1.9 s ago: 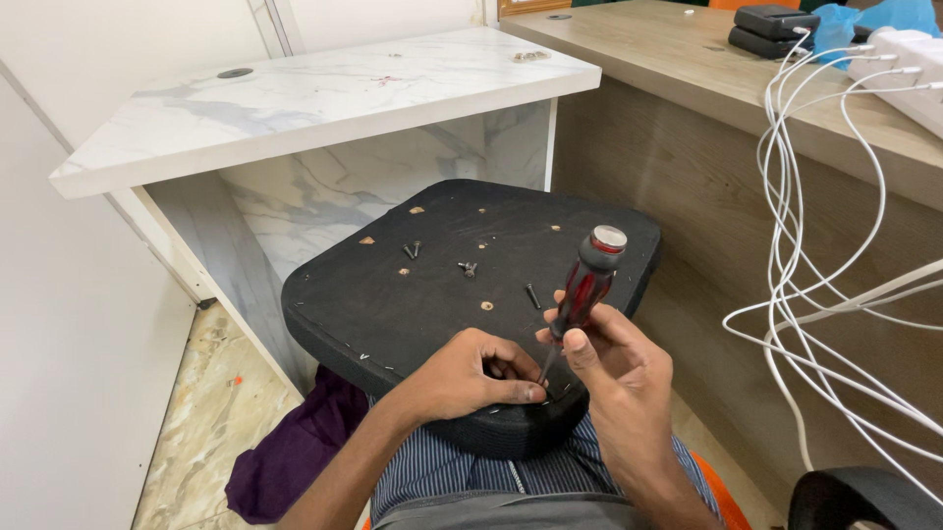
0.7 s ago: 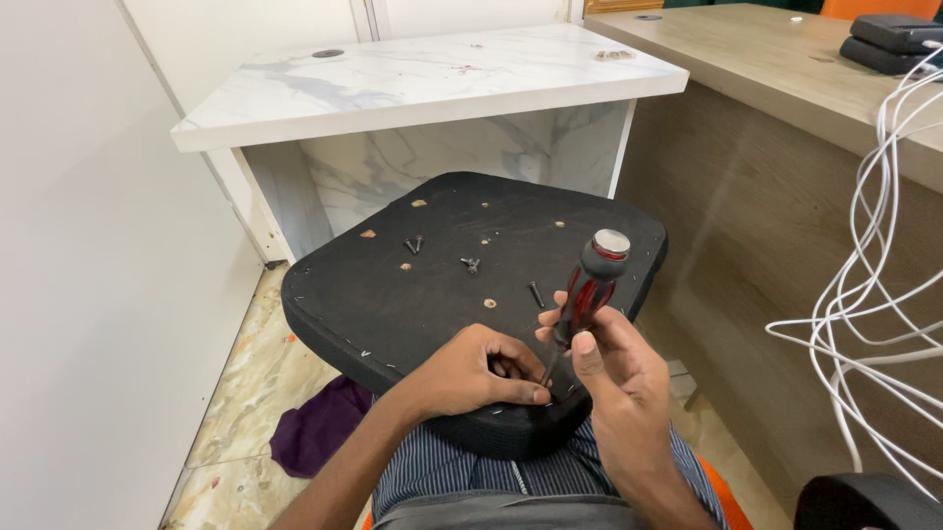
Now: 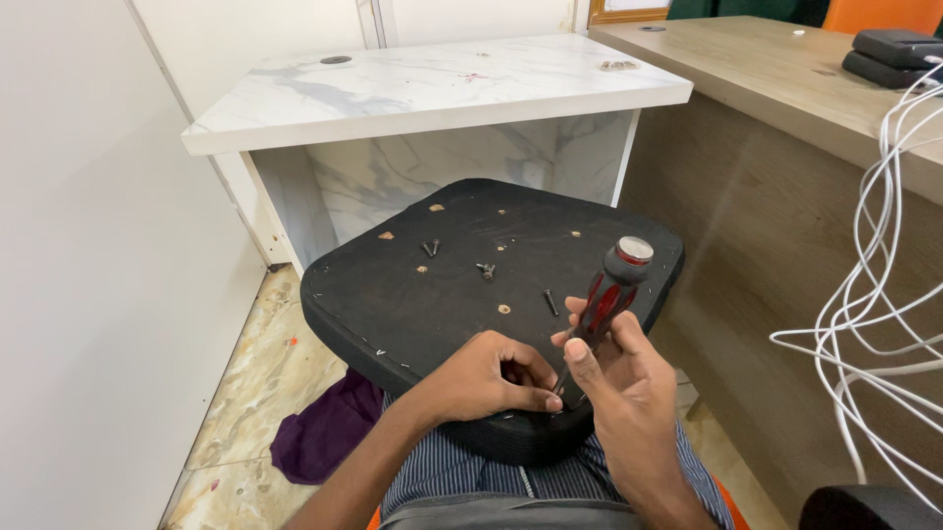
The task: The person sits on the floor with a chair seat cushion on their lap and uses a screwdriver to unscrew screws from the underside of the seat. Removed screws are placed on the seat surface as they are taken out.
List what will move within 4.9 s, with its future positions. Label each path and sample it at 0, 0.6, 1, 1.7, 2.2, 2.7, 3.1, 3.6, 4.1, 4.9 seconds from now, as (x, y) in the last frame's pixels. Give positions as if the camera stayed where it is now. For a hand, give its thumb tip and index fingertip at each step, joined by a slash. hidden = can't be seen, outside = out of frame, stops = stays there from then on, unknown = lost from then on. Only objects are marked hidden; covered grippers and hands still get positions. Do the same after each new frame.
red and black screwdriver: (601, 309) (595, 306) (589, 301) (586, 307) (603, 305) (596, 298) (582, 297) (570, 299) (581, 297) (593, 297)
left hand: (555, 408)/(549, 394) (548, 426)/(557, 399) (547, 420)/(554, 396) (551, 416)/(554, 394) (551, 417)/(554, 393) (551, 417)/(556, 394) (554, 418)/(552, 395) (539, 419)/(546, 390) (543, 416)/(548, 388) (555, 415)/(559, 392)
right hand: (569, 339)/(573, 308) (566, 340)/(574, 307) (575, 343)/(571, 312) (571, 342)/(572, 316) (569, 339)/(575, 314) (577, 336)/(578, 307) (574, 333)/(570, 304) (556, 335)/(552, 311) (557, 334)/(557, 306) (584, 329)/(572, 309)

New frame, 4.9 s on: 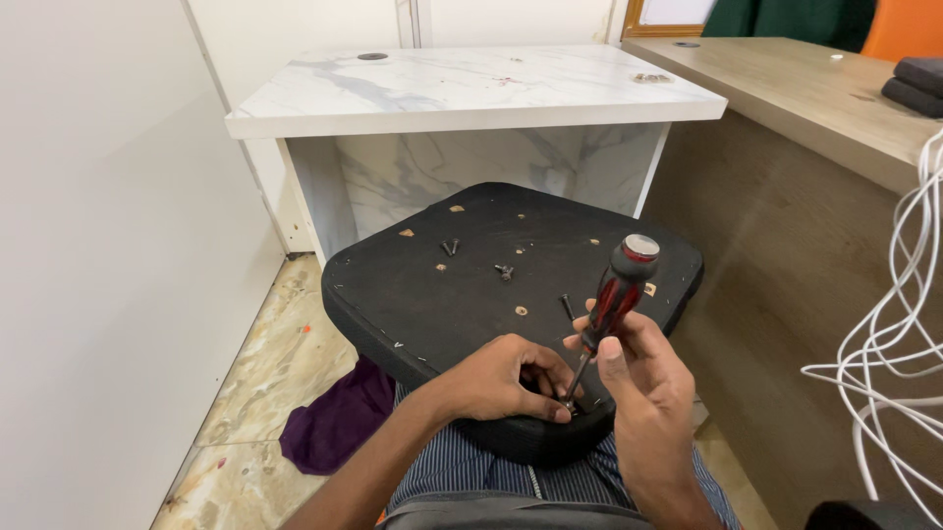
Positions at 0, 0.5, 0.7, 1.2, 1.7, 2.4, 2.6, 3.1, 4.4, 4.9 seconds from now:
red and black screwdriver: (611, 306) (633, 310) (628, 321) (630, 318) (639, 316) (634, 317) (623, 312) (637, 309) (635, 326) (642, 316)
left hand: (564, 420)/(569, 399) (572, 422)/(584, 402) (570, 425)/(581, 404) (570, 424)/(579, 401) (573, 422)/(581, 402) (574, 424)/(581, 403) (568, 423)/(576, 403) (565, 416)/(590, 382) (567, 420)/(583, 403) (568, 422)/(582, 400)
right hand: (601, 337)/(589, 317) (620, 343)/(614, 317) (596, 352)/(605, 323) (604, 349)/(605, 322) (607, 346)/(609, 324) (604, 347)/(612, 316) (610, 345)/(607, 317) (626, 345)/(620, 311) (604, 354)/(614, 324) (610, 344)/(617, 311)

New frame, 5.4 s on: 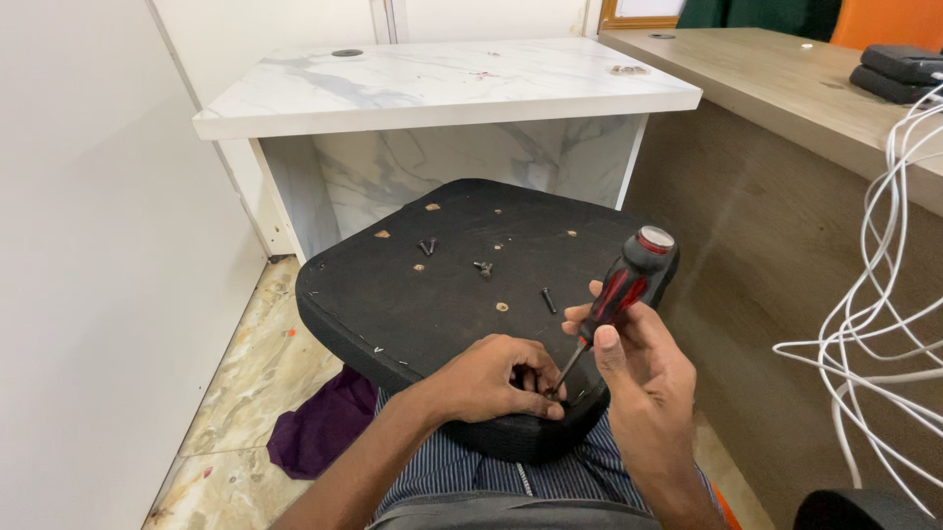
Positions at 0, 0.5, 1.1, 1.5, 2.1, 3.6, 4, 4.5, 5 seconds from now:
red and black screwdriver: (613, 299) (599, 317) (615, 316) (609, 304) (598, 307) (670, 296) (663, 290) (652, 298) (657, 296)
short black screw: (553, 395) (544, 392) (547, 393) (549, 392) (549, 393) (588, 379) (592, 376) (591, 379) (603, 374)
left hand: (559, 420)/(554, 400) (561, 409)/(528, 398) (562, 410)/(537, 401) (562, 411)/(541, 404) (565, 419)/(538, 408) (604, 403)/(583, 394) (603, 402)/(583, 394) (601, 399)/(585, 392) (613, 394)/(597, 387)
right hand: (600, 327)/(594, 294) (571, 346)/(578, 310) (569, 345)/(580, 310) (576, 338)/(584, 300) (577, 339)/(580, 301) (630, 327)/(648, 288) (636, 329)/(641, 289) (630, 331)/(632, 310) (637, 328)/(644, 299)

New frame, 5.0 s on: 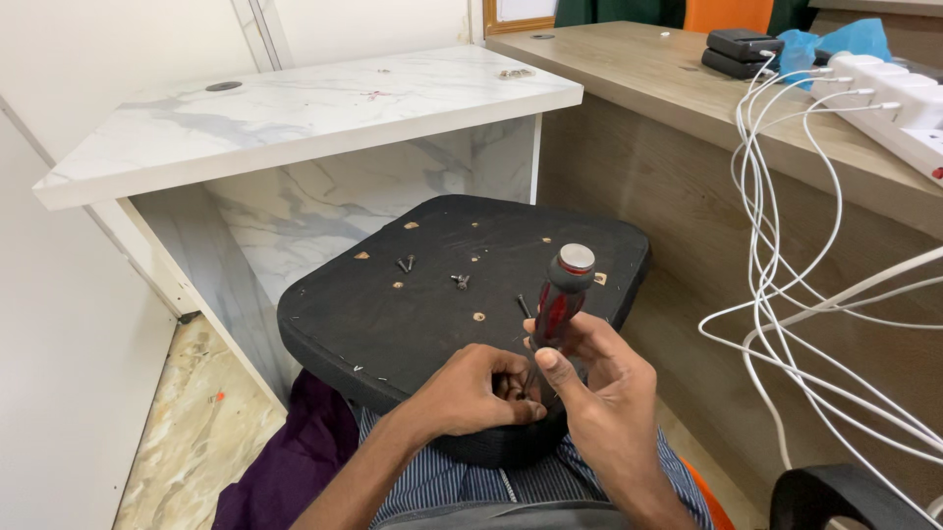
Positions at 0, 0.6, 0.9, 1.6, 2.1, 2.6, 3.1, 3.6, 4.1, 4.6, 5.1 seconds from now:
red and black screwdriver: (554, 314) (567, 307) (565, 298) (556, 320) (529, 328) (546, 312) (538, 313) (579, 262) (589, 285) (600, 310) (627, 356)
black chair seat cushion: (464, 315) (464, 315) (464, 315) (464, 315) (464, 315) (464, 315) (464, 315) (399, 351) (410, 341) (406, 344) (419, 354)
short black screw: (523, 397) (543, 385) (542, 386) (516, 402) (458, 418) (433, 403) hidden hidden hidden hidden hidden
left hand: (535, 417)/(520, 412) (556, 408)/(530, 399) (556, 412)/(531, 405) (527, 419)/(517, 405) (487, 432)/(467, 416) (455, 408)/(451, 395) (422, 386)/(425, 373) (430, 374)/(422, 369) (434, 385)/(427, 363) (415, 400)/(418, 370) (360, 424)/(369, 401)
right hand: (538, 351)/(544, 317) (550, 342)/(554, 314) (566, 333)/(558, 300) (528, 358)/(539, 316) (515, 359)/(514, 315) (532, 333)/(535, 309) (518, 339)/(526, 309) (545, 253)/(552, 269) (554, 276)/(574, 289) (563, 277)/(590, 290) (591, 321)/(612, 346)

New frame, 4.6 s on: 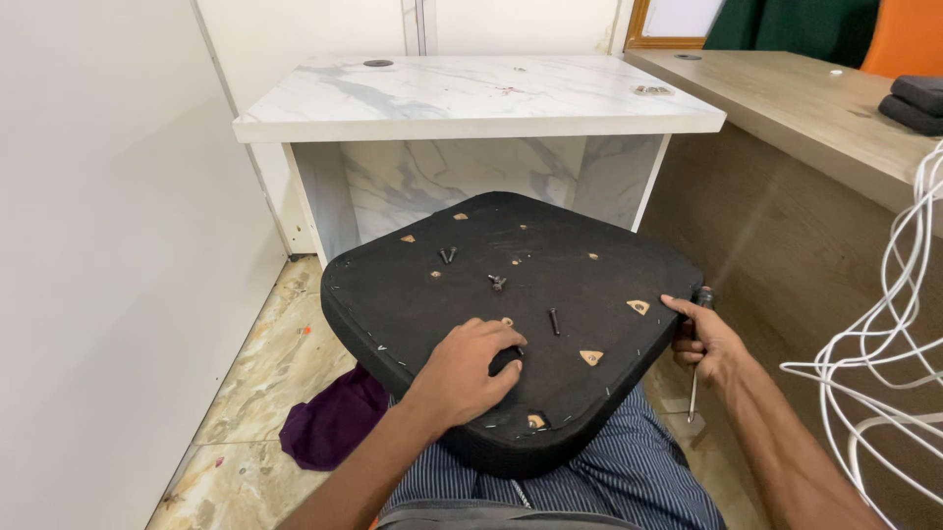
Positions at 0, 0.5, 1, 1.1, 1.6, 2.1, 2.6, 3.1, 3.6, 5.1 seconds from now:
red and black screwdriver: (701, 339) (723, 391) (732, 354) (732, 359) (754, 416) (712, 316) (663, 304) (645, 302) (652, 300) (633, 287)
black chair seat cushion: (505, 319) (519, 330) (513, 333) (509, 335) (516, 346) stops
black screw: (592, 358) (592, 358) (592, 358) (592, 358) (592, 358) (592, 358) (625, 386) (616, 386) stops
left hand: (515, 367)/(521, 343) (464, 374)/(474, 357) (460, 359)/(457, 316) (420, 326)/(401, 294) (376, 322)/(334, 299) (415, 301)/(412, 281) (609, 381)/(625, 364) (600, 369)/(611, 362) (601, 374)/(610, 374) (608, 373)/(610, 370)
right hand: (668, 297)/(695, 317) (691, 346)/(709, 377) (707, 303)/(721, 331) (708, 310)/(721, 338) (730, 368)/(743, 397) (672, 296)/(691, 336) (616, 287)/(650, 310) (601, 281)/(622, 314) (616, 260)/(644, 298) (604, 274)/(632, 245)

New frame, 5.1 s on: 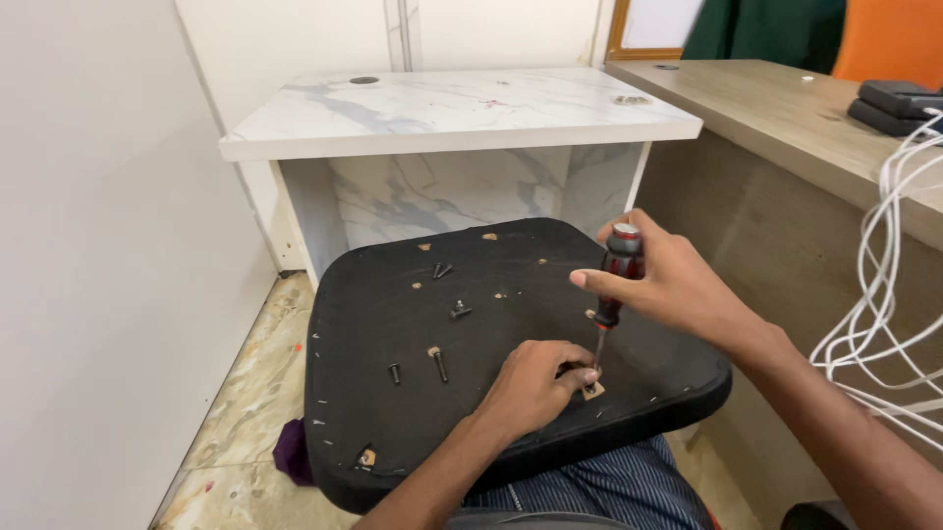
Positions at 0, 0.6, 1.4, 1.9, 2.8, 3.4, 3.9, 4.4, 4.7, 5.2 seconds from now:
red and black screwdriver: (613, 289) (628, 299) (636, 307) (635, 307) (639, 308) (645, 313) (640, 322) (631, 316) (641, 318) (648, 315)
left hand: (594, 375)/(596, 371) (598, 379)/(594, 377) (596, 360)/(586, 381) (584, 389)/(581, 377) (594, 393)/(588, 383) (590, 389)/(583, 384) (592, 388)/(582, 382) (592, 391)/(583, 384) (593, 396)/(582, 389) (594, 404)/(582, 389)
right hand: (583, 277)/(610, 248) (611, 263)/(636, 267) (616, 289)/(618, 281) (617, 293)/(632, 287) (622, 278)/(648, 287) (639, 280)/(664, 293) (642, 313)/(646, 299) (619, 306)/(620, 290) (630, 292)/(658, 288) (638, 284)/(669, 295)

